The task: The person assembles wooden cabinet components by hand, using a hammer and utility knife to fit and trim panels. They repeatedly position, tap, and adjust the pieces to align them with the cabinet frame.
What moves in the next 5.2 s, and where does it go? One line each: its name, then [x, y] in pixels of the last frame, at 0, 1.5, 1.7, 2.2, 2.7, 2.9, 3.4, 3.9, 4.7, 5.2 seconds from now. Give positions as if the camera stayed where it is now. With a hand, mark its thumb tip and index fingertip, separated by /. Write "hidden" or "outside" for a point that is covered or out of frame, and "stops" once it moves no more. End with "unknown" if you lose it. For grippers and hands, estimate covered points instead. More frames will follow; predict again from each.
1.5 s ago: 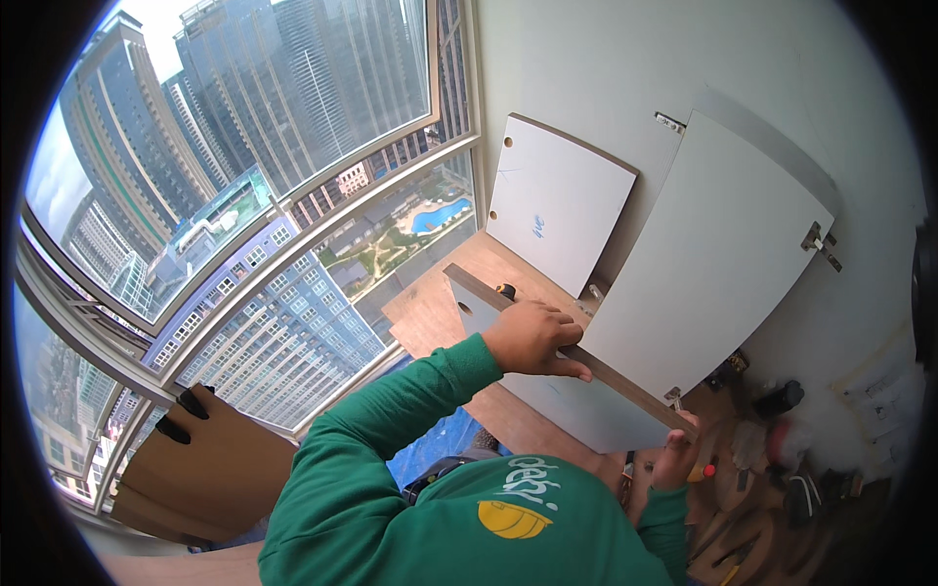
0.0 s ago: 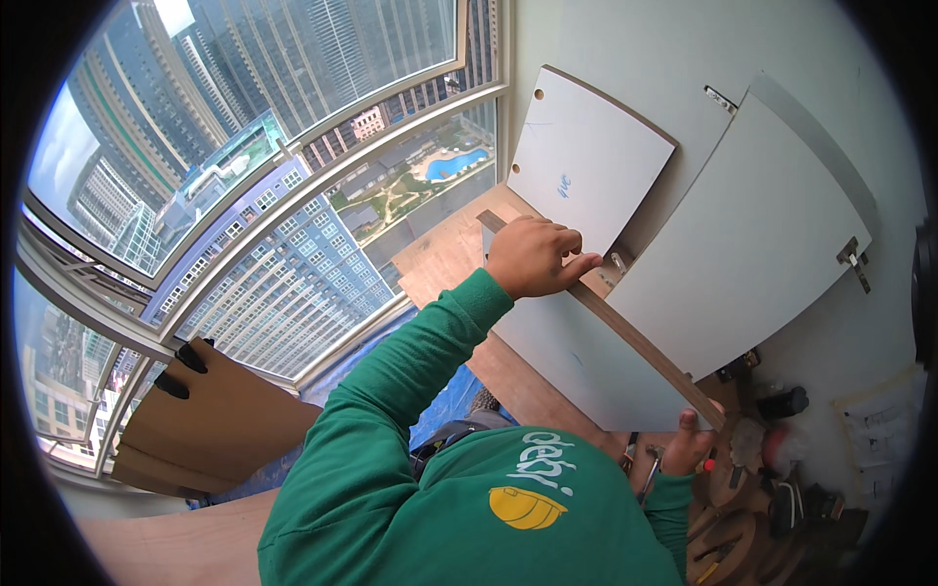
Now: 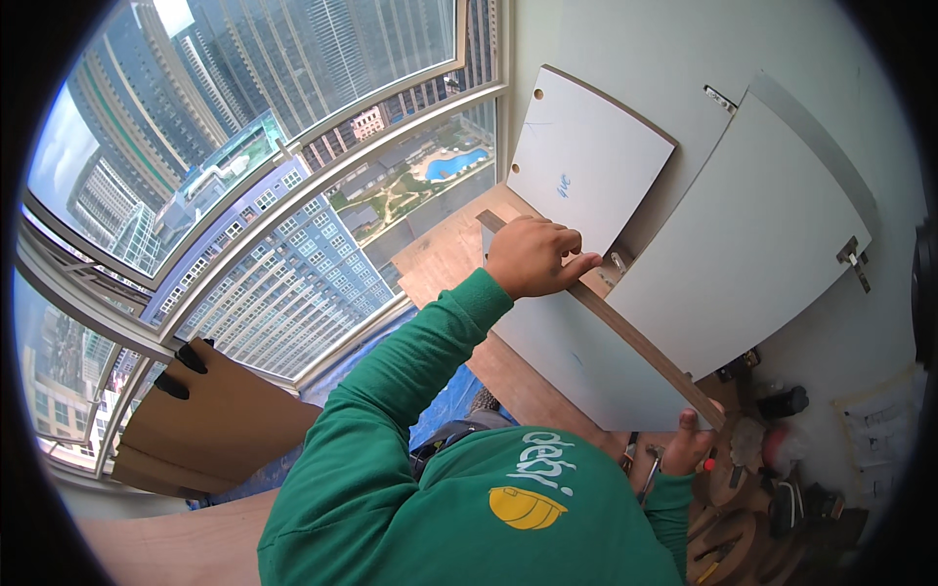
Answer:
white and wood-grain cabinet door panel: [589, 337] [586, 342] [583, 342] [587, 336] [601, 329] [616, 304] [648, 226] [656, 232] [539, 372] [526, 372]
left hand: [594, 260]/[565, 260] [586, 260]/[556, 260] [586, 260]/[556, 260] [484, 257]/[457, 208] [519, 304]/[518, 288] [518, 279]/[517, 268] [513, 187]/[527, 178] [499, 136]/[521, 142] [470, 242]/[476, 254] [465, 257]/[466, 274]
right hand: [686, 415]/[697, 401] [679, 419]/[694, 404] [648, 419]/[667, 406] [623, 413]/[637, 408] [630, 411]/[645, 411] [645, 405]/[657, 404] [729, 379]/[746, 372] [786, 386]/[812, 362] [656, 444]/[646, 435] [616, 439]/[605, 440]

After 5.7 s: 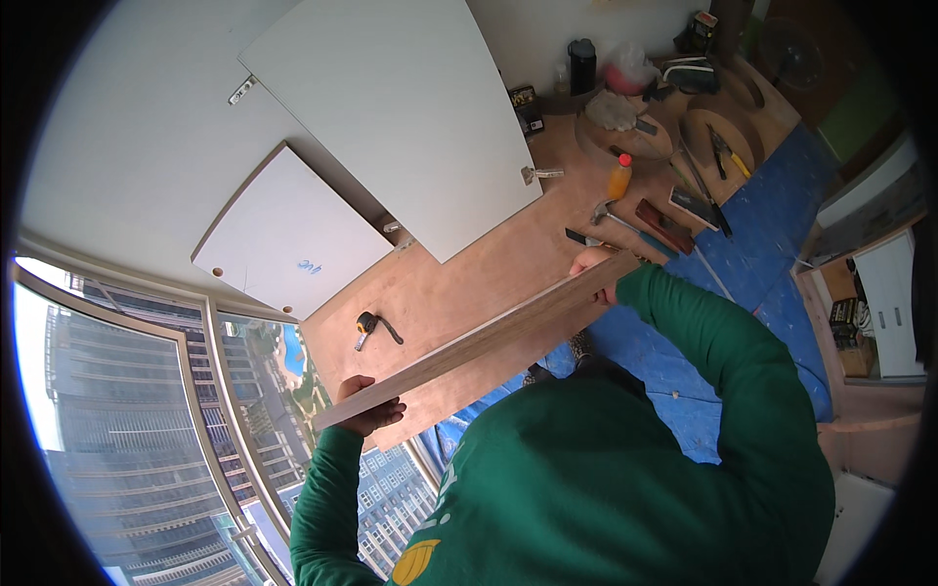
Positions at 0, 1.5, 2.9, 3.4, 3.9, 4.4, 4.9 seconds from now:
white and wood-grain cabinet door panel: [481, 344] [513, 254] [559, 238] stops
black and orange utility knife: [589, 242] [597, 260] [588, 310] [587, 311] [592, 318] [594, 310] [584, 309]
left hand: [369, 381]/[389, 392] [460, 281]/[436, 269] [534, 259]/[550, 206] [526, 258]/[542, 208] stops
right hand: [576, 266]/[575, 278] [614, 278]/[615, 259] [592, 315]/[595, 325] [589, 313]/[592, 328] [596, 321]/[598, 333] [598, 320]/[597, 311] [588, 320]/[585, 305]

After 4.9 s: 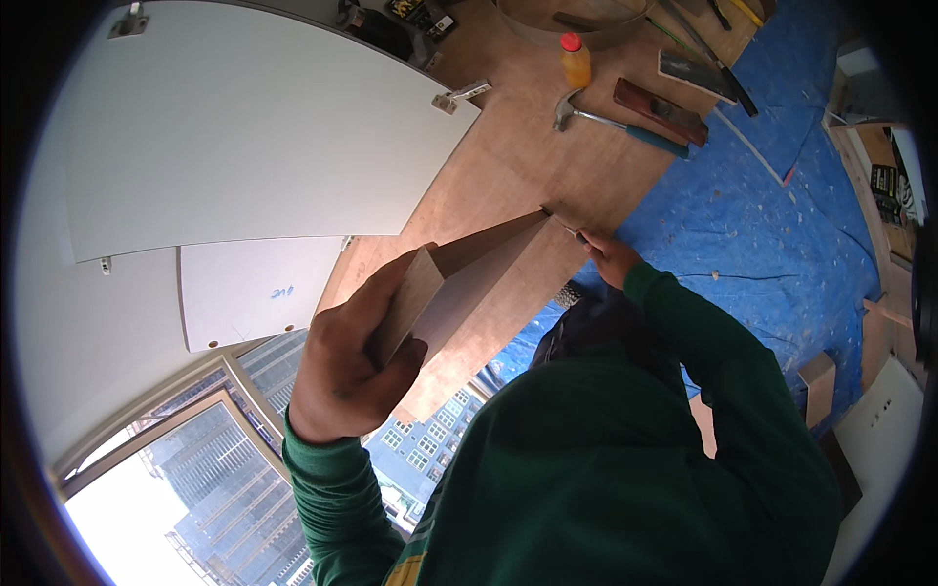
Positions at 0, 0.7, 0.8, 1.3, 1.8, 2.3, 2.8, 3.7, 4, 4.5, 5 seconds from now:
black and orange utility knife: [579, 236] [595, 245] [591, 241] [580, 237] [590, 246] [578, 235] [590, 245] [590, 245] [600, 237] [556, 162] [578, 170]
right hand: [587, 248]/[580, 229] [604, 258]/[598, 238] [601, 254]/[594, 233] [591, 250]/[583, 230] [601, 261]/[593, 240] [586, 245]/[579, 226] [603, 257]/[597, 237] [600, 255]/[593, 238] [606, 249]/[606, 233] [560, 171]/[559, 148] [564, 222]/[552, 212]

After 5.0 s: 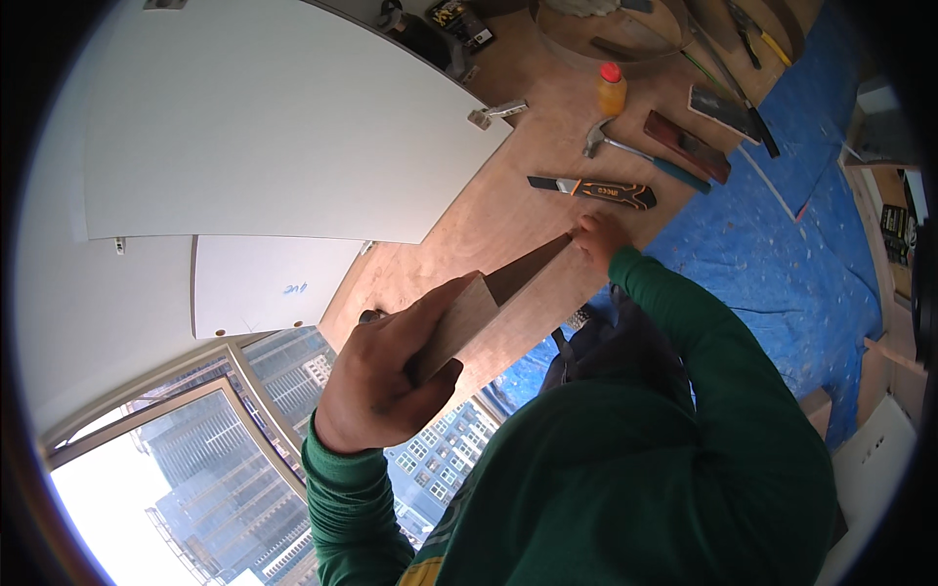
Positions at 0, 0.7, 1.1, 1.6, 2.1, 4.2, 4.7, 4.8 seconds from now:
white and wood-grain cabinet door panel: [491, 296] [454, 320] [389, 382] [374, 403] [385, 384] [259, 403] [283, 404] [289, 417]
left hand: [447, 369]/[460, 279] [449, 356]/[469, 265] [445, 310]/[425, 239] [456, 297]/[395, 264] [402, 431]/[360, 435] [344, 430]/[345, 392] [340, 428]/[340, 407] [343, 436]/[345, 417]
right hand: [583, 246]/[573, 235] [722, 287]/[731, 273] [648, 251]/[647, 243] [481, 245]/[453, 179] [522, 210]/[473, 175] [106, 402]/[110, 342] [159, 376]/[161, 343] [173, 399]/[172, 364]

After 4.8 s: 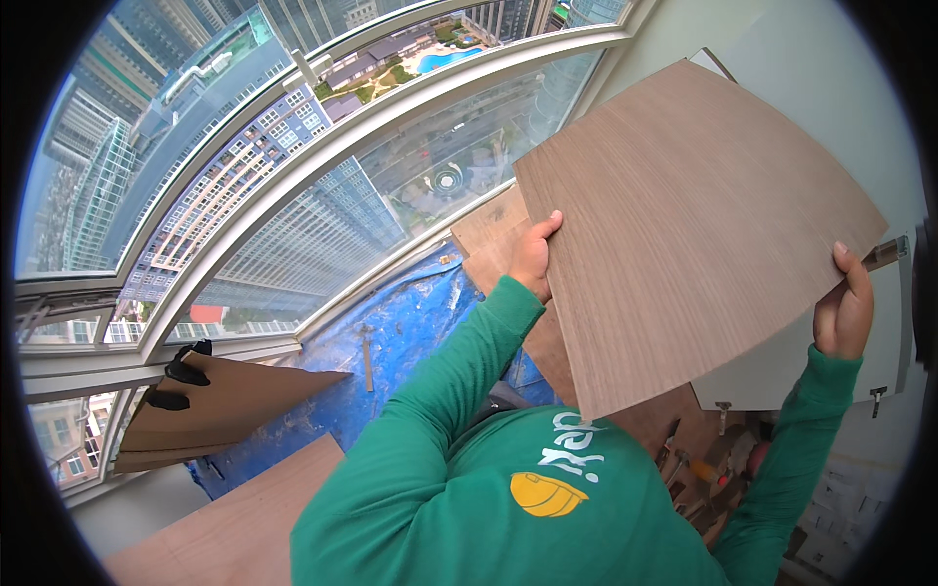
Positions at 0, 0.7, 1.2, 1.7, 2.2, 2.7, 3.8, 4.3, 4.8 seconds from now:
white and wood-grain cabinet door panel: [686, 231] [606, 339] [624, 400] [635, 421] [643, 413] [651, 384] [733, 404] [737, 442] [731, 450]
left hand: [556, 212]/[573, 220] [490, 265]/[483, 276] [567, 312]/[554, 318] [585, 333]/[576, 338] [585, 318]/[574, 325] [580, 280]/[575, 299] unknown
right hand: [844, 245]/[836, 233] [720, 391]/[710, 382] [712, 487]/[700, 479] [714, 500]/[694, 495] [734, 501]/[738, 506] [758, 438]/[760, 442] [767, 402]/[759, 409] [775, 474]/[765, 474] [644, 476]/[650, 477]

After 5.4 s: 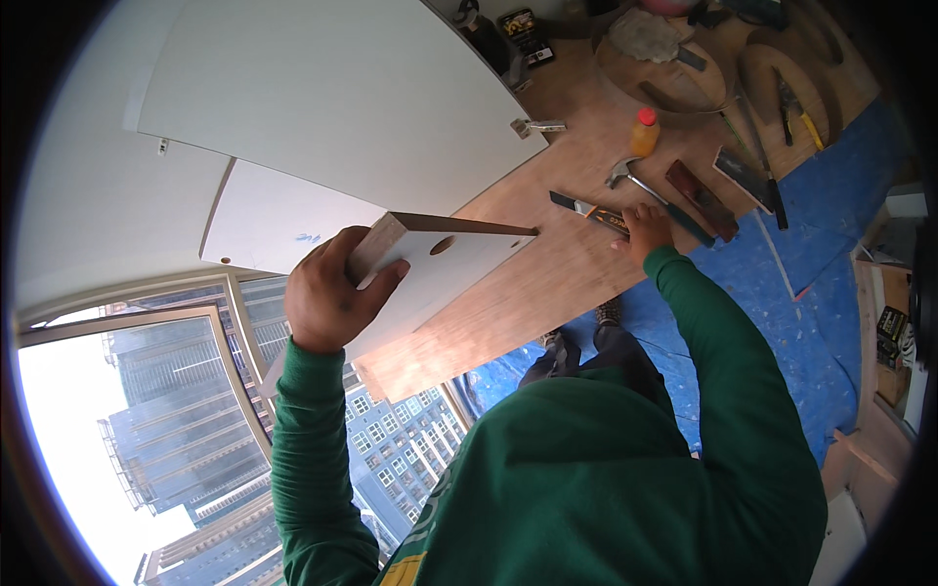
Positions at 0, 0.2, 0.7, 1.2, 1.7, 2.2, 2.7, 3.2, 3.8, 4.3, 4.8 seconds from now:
white and wood-grain cabinet door panel: [418, 278] [414, 278] [411, 265] [428, 230] [435, 225] stops
black and orange utility knife: [598, 214] [595, 215] [573, 268] [564, 268] [558, 263] [568, 275] [559, 261] [556, 259] [568, 269] [559, 261] [559, 262]
left hand: [397, 266]/[367, 236] [397, 265]/[367, 235] [390, 270]/[386, 218] [365, 256]/[414, 211] [369, 261]/[416, 221] [370, 261]/[419, 222] [370, 268]/[422, 228] [375, 276]/[420, 233] [375, 275]/[423, 234] [376, 273]/[425, 233] [377, 277]/[431, 238]
right hand: [620, 238]/[630, 216] [611, 240]/[621, 219] [576, 286]/[583, 282] [571, 286]/[573, 271] [564, 280]/[566, 266] [575, 293]/[576, 276] [564, 276]/[565, 262] [563, 274]/[564, 260] [575, 286]/[575, 274] [566, 279]/[565, 266] [565, 278]/[566, 267]

